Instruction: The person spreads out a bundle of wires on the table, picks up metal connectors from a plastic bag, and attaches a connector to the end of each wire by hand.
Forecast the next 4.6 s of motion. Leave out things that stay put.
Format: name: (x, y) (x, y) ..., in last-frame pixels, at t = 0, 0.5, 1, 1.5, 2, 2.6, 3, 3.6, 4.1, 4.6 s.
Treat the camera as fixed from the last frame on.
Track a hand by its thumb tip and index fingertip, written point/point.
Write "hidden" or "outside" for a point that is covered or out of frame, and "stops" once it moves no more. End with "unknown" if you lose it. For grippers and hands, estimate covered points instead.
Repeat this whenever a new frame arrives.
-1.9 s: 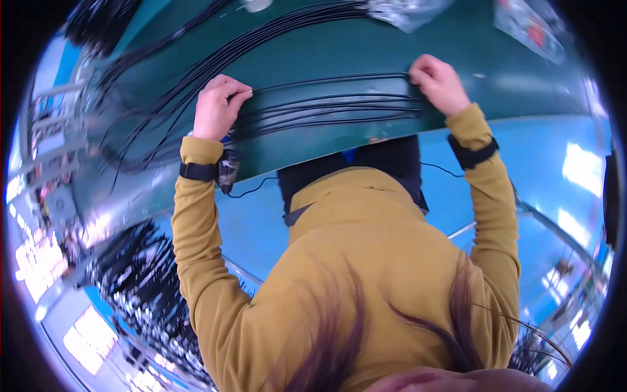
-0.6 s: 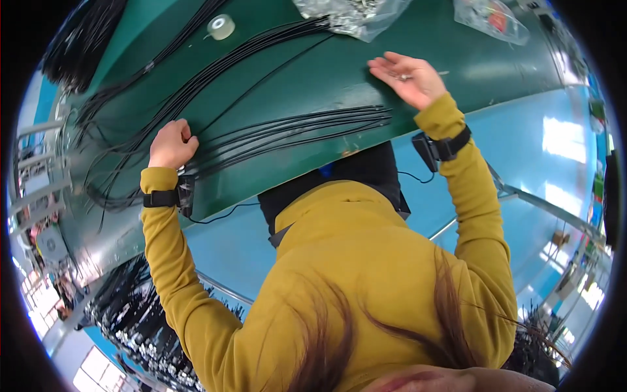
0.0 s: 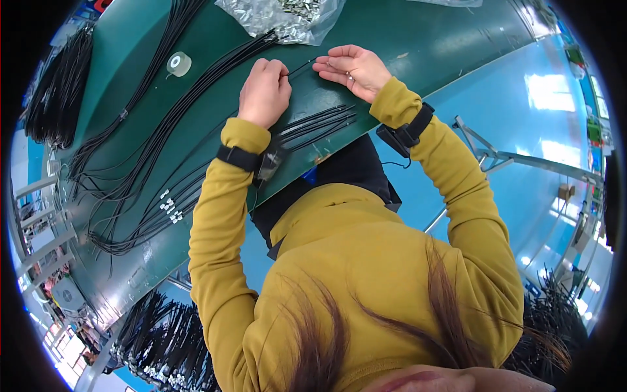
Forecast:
black wire: (209, 135) (213, 142) (216, 141) (220, 138) (223, 131) (223, 126) (223, 126) (204, 146) (175, 166) hidden
handful of metal connectors: (349, 75) (340, 75) (324, 72) (315, 84) (331, 77) (320, 73) (314, 79) hidden hidden hidden
left hand: (285, 79)/(282, 74) (288, 88)/(287, 84) (290, 91)/(291, 86) (306, 88)/(306, 78) (310, 83)/(307, 79) (305, 82)/(303, 78) (310, 83)/(308, 79) (291, 84)/(289, 79) (162, 179)/(161, 177) (167, 161)/(164, 158)
right hand: (329, 57)/(327, 54) (326, 57)/(325, 57) (321, 61)/(322, 66) (315, 61)/(312, 76) (331, 57)/(322, 58) (327, 72)/(319, 68) (318, 75)/(311, 74) (325, 71)/(325, 72) (335, 83)/(339, 81) outside

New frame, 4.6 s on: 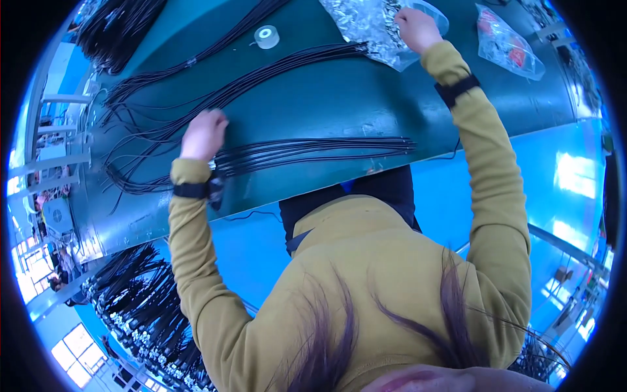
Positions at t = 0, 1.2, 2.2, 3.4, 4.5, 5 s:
black wire: hidden (264, 113) (272, 129) (275, 121) (276, 126) (277, 132)
handful of metal connectors: hidden (406, 89) (375, 113) (394, 111) (394, 111) (394, 101)
left hand: (221, 125)/(218, 121) (352, 97)/(352, 92) (365, 108)/(366, 103) (367, 105)/(366, 102) (366, 103)/(366, 99) (371, 98)/(367, 95)
right hand: (392, 22)/(397, 24) (399, 68)/(387, 68) (373, 104)/(361, 104) (386, 95)/(380, 94) (386, 92)/(382, 96) (380, 92)/(379, 97)

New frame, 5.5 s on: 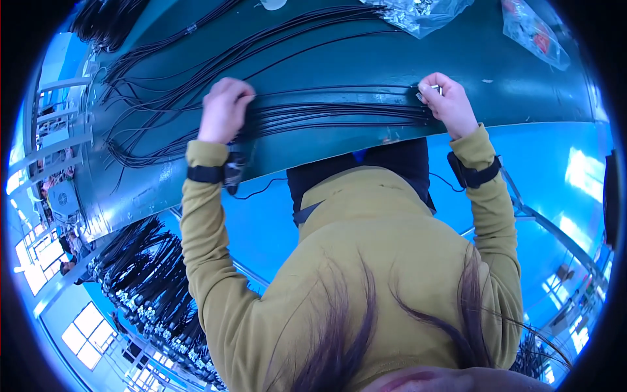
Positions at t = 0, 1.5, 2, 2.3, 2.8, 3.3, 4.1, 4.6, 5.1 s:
black wire: (253, 74) (271, 88) (274, 88) (274, 87) (279, 89) (281, 91) (283, 96) (279, 87) (243, 99)
handful of metal connectors: (428, 92) (427, 72) (430, 73) (430, 65) (411, 66) (418, 79) (408, 87) hidden hidden
left hand: (251, 96)/(250, 94) (375, 59)/(375, 51) (371, 63)/(373, 59) (372, 65)/(373, 62) (387, 72)/(391, 65) (389, 63)/(390, 59) (399, 71)/(400, 65) (376, 65)/(376, 61) (220, 106)/(219, 102)
right hand: (419, 85)/(419, 88) (416, 57)/(412, 61) (418, 59)/(413, 63) (414, 60)/(410, 64) (397, 61)/(395, 67) (417, 58)/(401, 57) (401, 65)/(389, 61) (413, 63)/(410, 68) (427, 79)/(429, 88)

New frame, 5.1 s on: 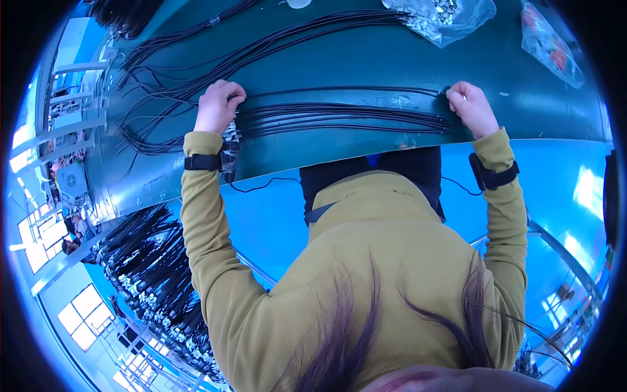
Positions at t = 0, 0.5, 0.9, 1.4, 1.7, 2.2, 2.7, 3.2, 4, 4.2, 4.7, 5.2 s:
black wire: hidden hidden (253, 67) (270, 68) (271, 88) (315, 63) (291, 93) (292, 100) (297, 101) (299, 100) (304, 97) (305, 95)
loose bundle of black wires: (235, 61) (241, 58) (250, 50) (254, 51) (245, 47) (264, 39) stops
handful of metal connectors: hidden hidden hidden hidden hidden (423, 78) (435, 81) (425, 84) (432, 87) (431, 96) hidden hidden
left hand: (241, 99)/(241, 95) (230, 78)/(229, 72) (237, 83)/(237, 74) (260, 77)/(260, 61) (247, 96)/(253, 93) (295, 74)/(295, 61) (389, 60)/(393, 50) (397, 67)/(398, 64) (405, 72)/(404, 72) (406, 73)/(405, 71) (408, 76)/(407, 73) (406, 71)/(406, 66)
right hand: (448, 91)/(451, 99) (457, 101)/(459, 110) (412, 76)/(405, 72) (348, 29)/(344, 23) (349, 8)/(352, 1) (410, 58)/(410, 66) (424, 52)/(420, 61) (414, 53)/(412, 58) (425, 60)/(421, 58) (422, 59)/(420, 60) (417, 59)/(417, 64) (422, 62)/(420, 69)

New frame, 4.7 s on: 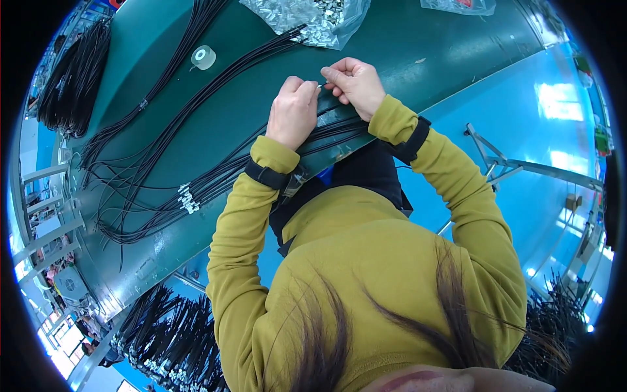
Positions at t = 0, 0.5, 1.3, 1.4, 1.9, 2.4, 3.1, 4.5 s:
black wire: (235, 150) (236, 147) (206, 170) (210, 178) hidden hidden hidden hidden
black wire: hidden hidden hidden hidden hidden hidden (175, 168) (236, 129)
loose bundle of black wires: (187, 108) (187, 108) (187, 108) (187, 108) (213, 126) (171, 143) (197, 108) (197, 108)
handful of metal connectors: hidden hidden hidden hidden (381, 89) (377, 86) (375, 84) (365, 95)
left hand: (318, 90)/(316, 88) (315, 86)/(313, 82) (184, 176)/(184, 175) (185, 178)/(186, 176) (202, 129)/(201, 123) (220, 112)/(216, 106) (229, 148)/(230, 138) (324, 95)/(325, 90)
right hand: (321, 70)/(324, 74) (326, 71)/(329, 77) (356, 94)/(364, 94) (362, 108)/(369, 108) (363, 71)/(361, 77) (360, 70)/(355, 74) (363, 70)/(358, 74) (349, 73)/(343, 74)

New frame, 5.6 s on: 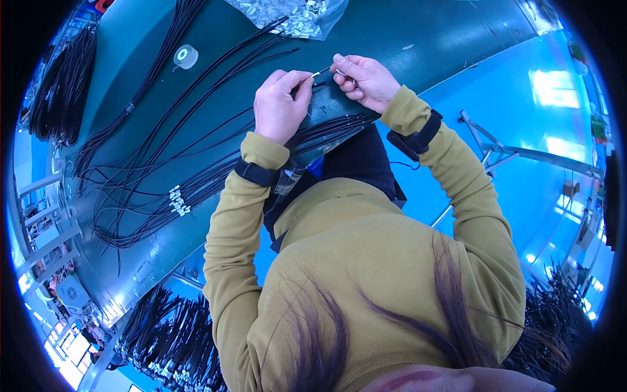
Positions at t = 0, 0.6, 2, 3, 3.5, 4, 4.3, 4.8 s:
black wire: (221, 125) (223, 125) (243, 110) (296, 107) (302, 104) stops
handful of metal connectors: (350, 80) (352, 88) hidden (376, 76) (341, 81) (338, 80) (339, 85) (334, 94)
left hand: (310, 83)/(310, 79) (314, 87)/(314, 83) (230, 125)/(230, 119) (285, 96)/(284, 89) (291, 89)/(287, 87) stops
right hand: (337, 63)/(328, 69) (332, 67)/(328, 70) (339, 65)/(340, 70) (357, 56)/(352, 58) (323, 62)/(318, 64) (324, 62)/(318, 65) (319, 64)/(316, 66) (308, 71)/(310, 77)

